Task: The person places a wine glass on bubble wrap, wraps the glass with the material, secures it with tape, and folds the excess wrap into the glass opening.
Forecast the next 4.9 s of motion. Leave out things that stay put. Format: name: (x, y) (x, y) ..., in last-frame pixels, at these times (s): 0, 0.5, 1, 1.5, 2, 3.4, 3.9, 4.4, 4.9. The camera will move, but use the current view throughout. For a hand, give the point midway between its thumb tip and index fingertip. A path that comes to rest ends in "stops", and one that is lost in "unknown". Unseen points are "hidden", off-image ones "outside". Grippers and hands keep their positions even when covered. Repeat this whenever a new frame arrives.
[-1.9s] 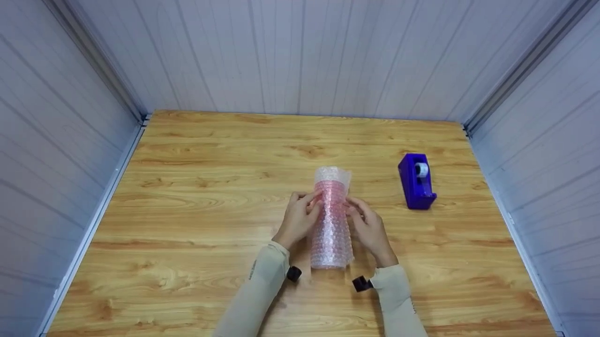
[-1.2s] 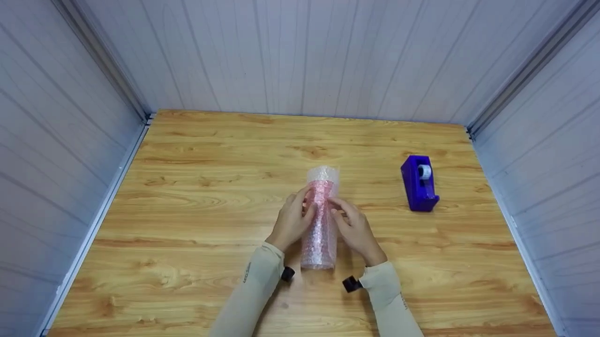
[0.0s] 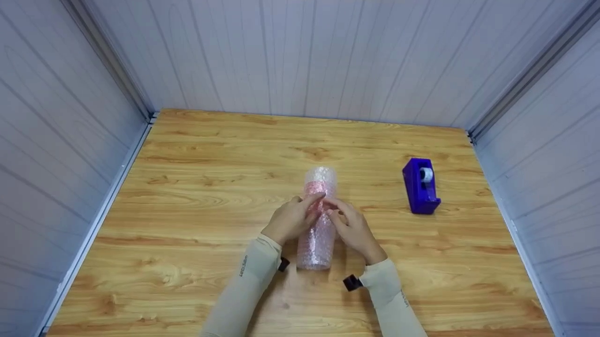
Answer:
piece of clear tape: hidden hidden hidden hidden (431, 193) (433, 195) (434, 199) (433, 203) (433, 205)
right hand: (323, 203) (383, 195) (434, 196) (433, 192) (434, 192) (436, 195) (438, 198) stops

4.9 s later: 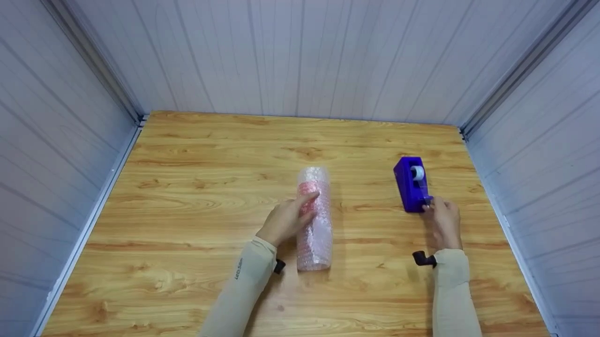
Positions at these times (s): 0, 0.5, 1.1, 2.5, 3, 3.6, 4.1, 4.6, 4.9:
piece of clear tape: (426, 203) (425, 208) (422, 209) (407, 218) (391, 211) (350, 201) (327, 198) (318, 196) (317, 195)
right hand: (430, 199) (426, 207) (422, 203) (406, 213) (388, 208) (351, 201) (325, 198) (314, 197) (315, 196)

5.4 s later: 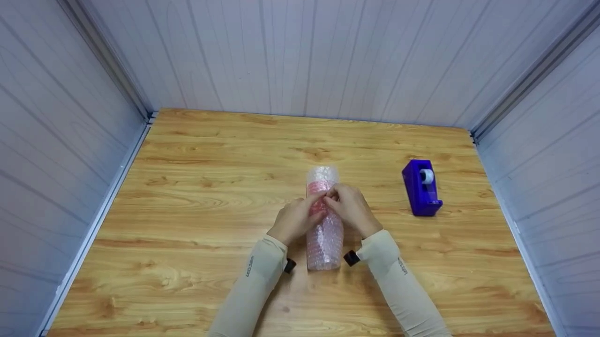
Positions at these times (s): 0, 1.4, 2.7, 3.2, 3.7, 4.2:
red wine glass in bubble wrap: (323, 218) (324, 218) (324, 219) (326, 216) (329, 209) (334, 202)
left hand: (323, 200) (321, 195) (313, 195) (317, 192) (319, 186) (322, 189)
right hand: (323, 197) (329, 195) (329, 200) (333, 196) (338, 190) (343, 191)

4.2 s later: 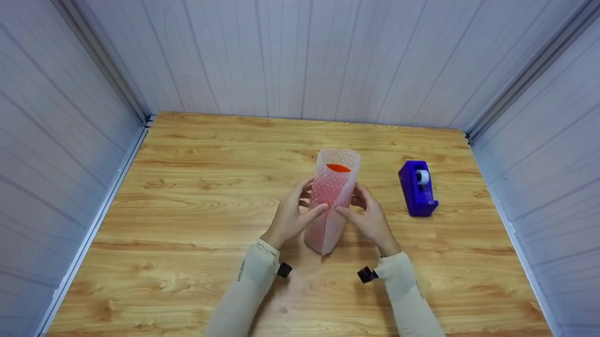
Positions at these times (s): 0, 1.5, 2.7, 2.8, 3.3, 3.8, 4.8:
red wine glass in bubble wrap: (331, 203) (334, 205) (330, 214) stops
left hand: (319, 190) (323, 195) (322, 205) stops
right hand: (340, 192) (350, 196) (340, 206) stops

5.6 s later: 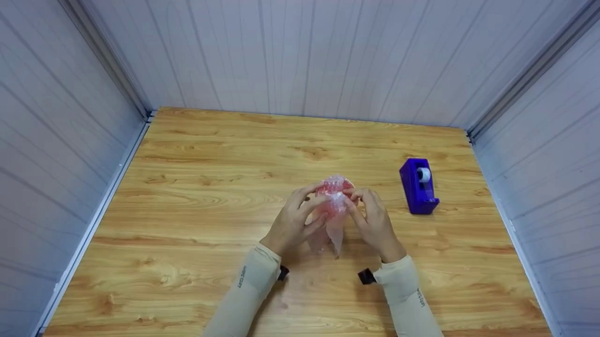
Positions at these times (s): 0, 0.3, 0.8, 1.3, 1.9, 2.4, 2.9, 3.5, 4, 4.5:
left hand: (326, 204) (327, 205) (326, 206) (325, 208) (332, 176) (331, 181) (326, 181) (328, 180) (331, 206) (331, 210)
right hand: (345, 201) (344, 202) (338, 208) (336, 211) (335, 211) (334, 211) (332, 209) (327, 213) stops

